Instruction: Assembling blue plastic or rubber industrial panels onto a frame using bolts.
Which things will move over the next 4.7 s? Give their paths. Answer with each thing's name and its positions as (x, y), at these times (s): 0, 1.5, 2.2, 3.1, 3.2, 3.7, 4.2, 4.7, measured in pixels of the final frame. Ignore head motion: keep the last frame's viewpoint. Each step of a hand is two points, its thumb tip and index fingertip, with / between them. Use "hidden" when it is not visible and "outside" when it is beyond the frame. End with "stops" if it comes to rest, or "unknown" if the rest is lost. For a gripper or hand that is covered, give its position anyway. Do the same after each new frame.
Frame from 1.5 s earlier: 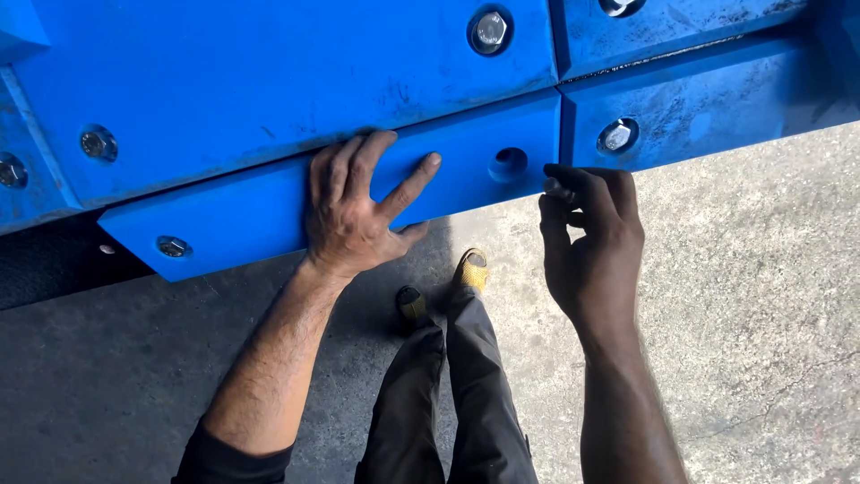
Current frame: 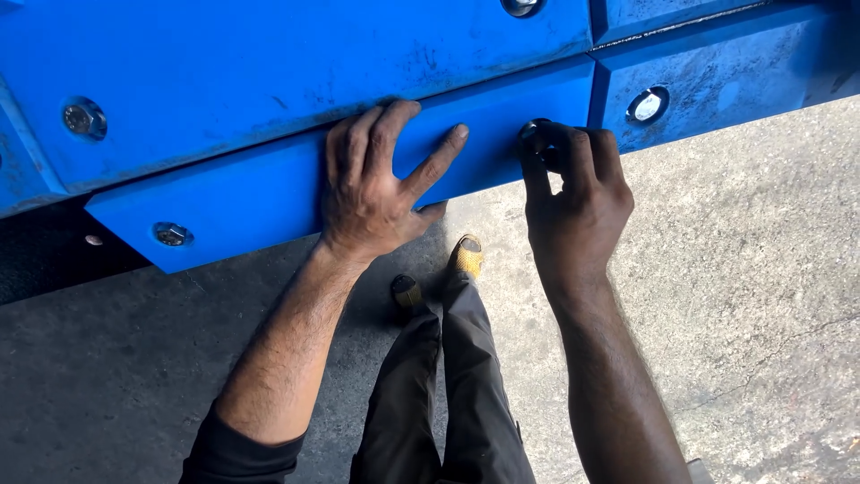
steel hex bolt: (542, 144) hidden hidden (539, 114) hidden hidden hidden (504, 128)
left hand: (442, 191)/(467, 138) (455, 189)/(472, 130) (454, 187)/(473, 124) (445, 179)/(471, 112) (441, 179)/(467, 112) (436, 182)/(459, 117) (422, 189)/(441, 127) (418, 187)/(435, 127)
right hand: (522, 148)/(539, 131) (533, 117)/(567, 139) (531, 120)/(563, 133) (523, 114)/(550, 128) (524, 113)/(550, 131) (513, 120)/(544, 134) (497, 140)/(530, 139) (494, 155)/(523, 151)

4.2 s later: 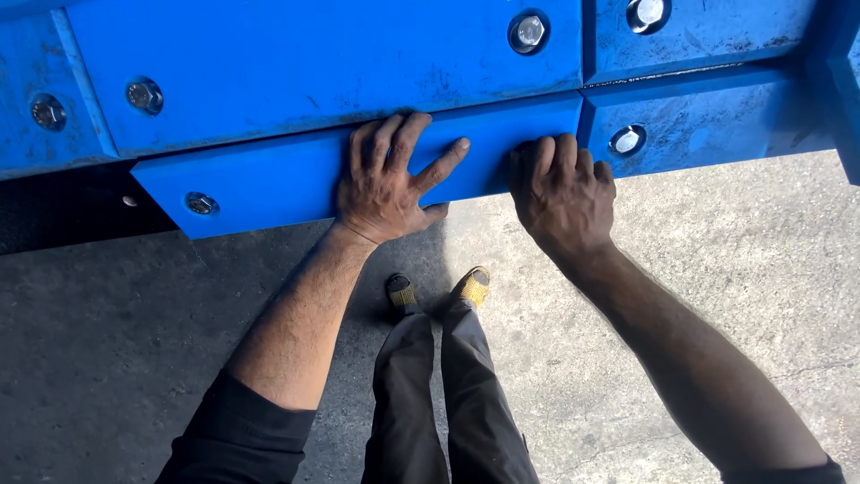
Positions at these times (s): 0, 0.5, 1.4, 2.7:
steel hex bolt: hidden (519, 153) (466, 118) (629, 119)
left hand: (443, 203)/(468, 149) (440, 202)/(462, 149) (393, 172)/(399, 125) (224, 269)/(179, 249)
right hand: (514, 163)/(543, 163) (510, 176)/(536, 173) (530, 139)/(551, 31) (617, 150)/(630, 145)

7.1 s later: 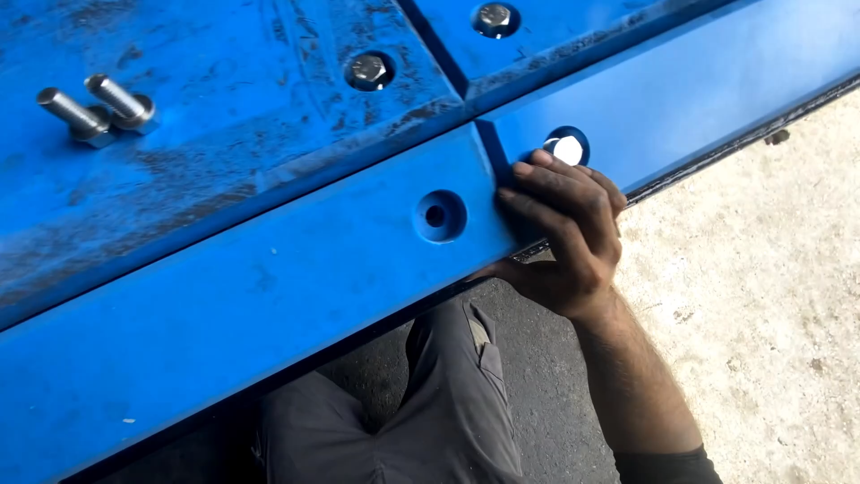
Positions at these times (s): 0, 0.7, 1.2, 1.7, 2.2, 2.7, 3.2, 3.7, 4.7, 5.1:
steel hex bolt: (124, 104) (124, 104) (124, 104) (124, 104) (124, 104) (124, 104) (124, 104) (162, 36) (468, 149) (463, 148)
long blue plastic edge panel: (228, 309) (255, 281) (229, 286) (229, 285) (241, 285) (245, 292) (231, 297) (196, 295) (170, 286) (167, 280)
right hand: (463, 263)/(507, 196) (486, 242)/(527, 174) (487, 237)/(529, 159) (491, 237)/(539, 161) (498, 235)/(544, 165) (532, 227)/(560, 164) (528, 225)/(551, 172) (140, 53)/outside (446, 180)/(445, 149) (468, 183)/(450, 150)

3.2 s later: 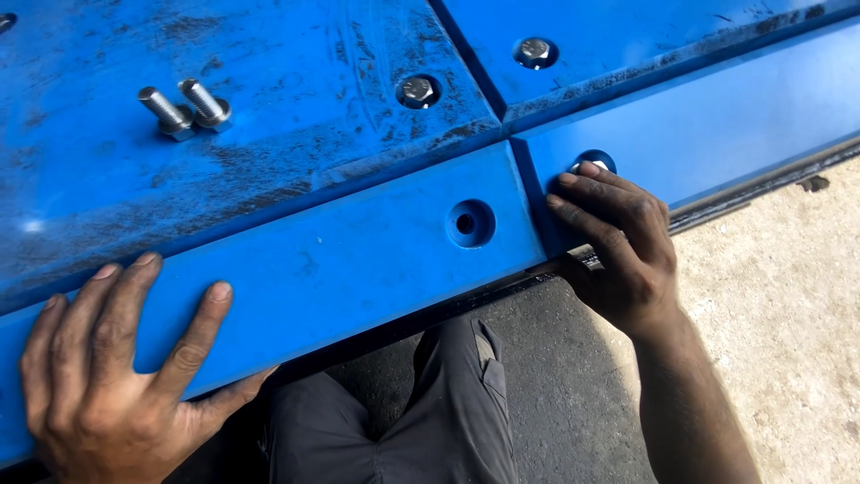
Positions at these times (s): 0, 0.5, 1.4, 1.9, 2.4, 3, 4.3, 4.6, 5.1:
steel hex bolt: (206, 105) (181, 74) (460, 188) (456, 186) (480, 174) hidden hidden hidden hidden
long blue plastic edge panel: (242, 307) (142, 335) (106, 329) (102, 321) (98, 311) (166, 296) (166, 293) (176, 297) (112, 328)
left hand: (268, 376)/(225, 286) (251, 352)/(198, 274) (245, 354)/(175, 269) unknown
right hand: (529, 257)/(551, 208) (187, 85)/(186, 28) (449, 210)/(450, 182) (470, 214)/(455, 183) (480, 204)/(511, 166) (485, 192)/(536, 153) (478, 188)/(523, 162) (476, 199)/(500, 174) (464, 209)/(500, 172)

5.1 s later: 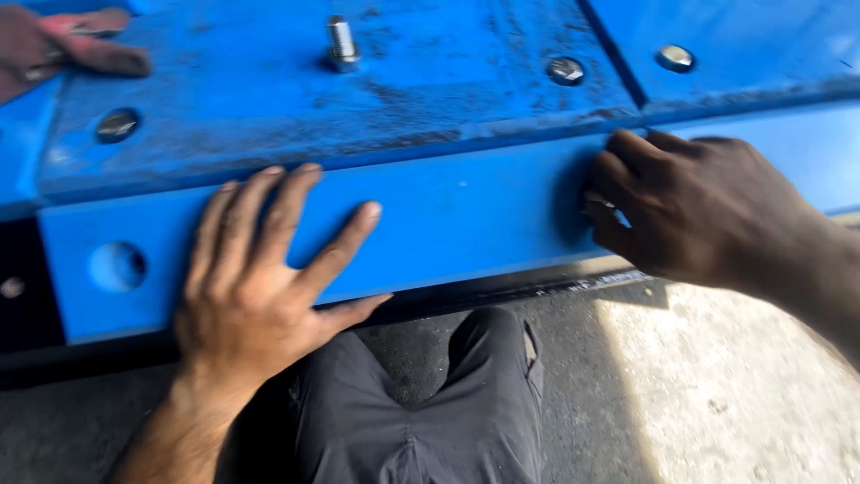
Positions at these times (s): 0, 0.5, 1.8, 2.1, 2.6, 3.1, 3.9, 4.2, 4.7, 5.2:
steel hex bolt: (341, 44) (325, 45) hidden (155, 246) (145, 248) (154, 243) (147, 234) (138, 235) (156, 241) (160, 241)
left hand: (386, 300)/(368, 204) (375, 303)/(329, 227) (165, 323)/(47, 298) (175, 322)/(59, 298) (171, 320)/(55, 298) (167, 322)/(52, 299) (166, 317)/(54, 298) (176, 318)/(52, 299) (171, 323)/(47, 303) (176, 322)/(63, 298)
right hand: (592, 216)/(623, 193) (309, 38)/(323, 4) (139, 281)/(79, 269) (165, 259)/(121, 261) (146, 261)/(92, 265) (134, 286)/(124, 228) (122, 274)/(112, 213) (136, 278)/(74, 245) (156, 271)/(111, 239) (163, 272)/(113, 250)

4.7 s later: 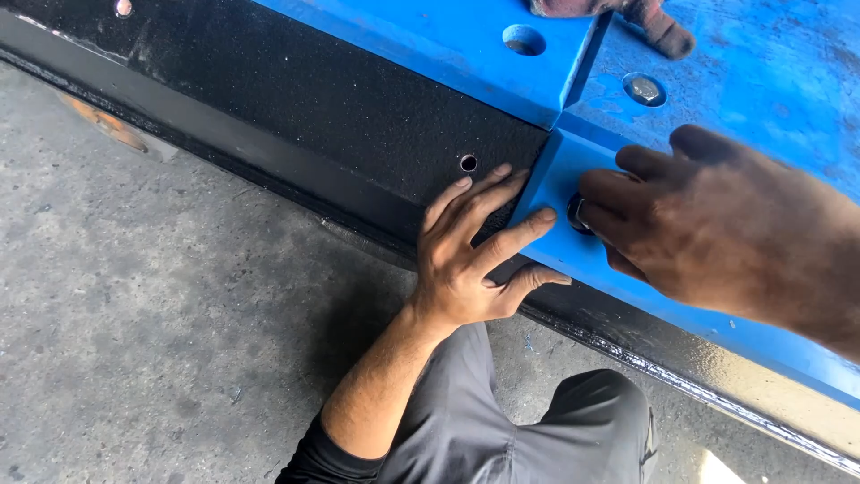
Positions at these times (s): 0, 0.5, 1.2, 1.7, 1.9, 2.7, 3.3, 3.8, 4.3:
steel hex bolt: (580, 212) (583, 215) (589, 219) (583, 212) (585, 223) (583, 221) (581, 227) (595, 230) (586, 222)
left hand: (564, 283)/(552, 216) (566, 285)/(553, 217) (566, 284)/(548, 219) (562, 284)/(544, 218) (564, 284)/(547, 221) (566, 288)/(548, 225) (563, 292)/(546, 228) stops
right hand: (610, 250)/(602, 204) (614, 254)/(591, 209) (588, 244)/(634, 207) (590, 237)/(632, 209) (594, 247)/(625, 201) (596, 254)/(635, 220) (583, 248)/(620, 209) (591, 246)/(629, 206) (585, 242)/(628, 214)

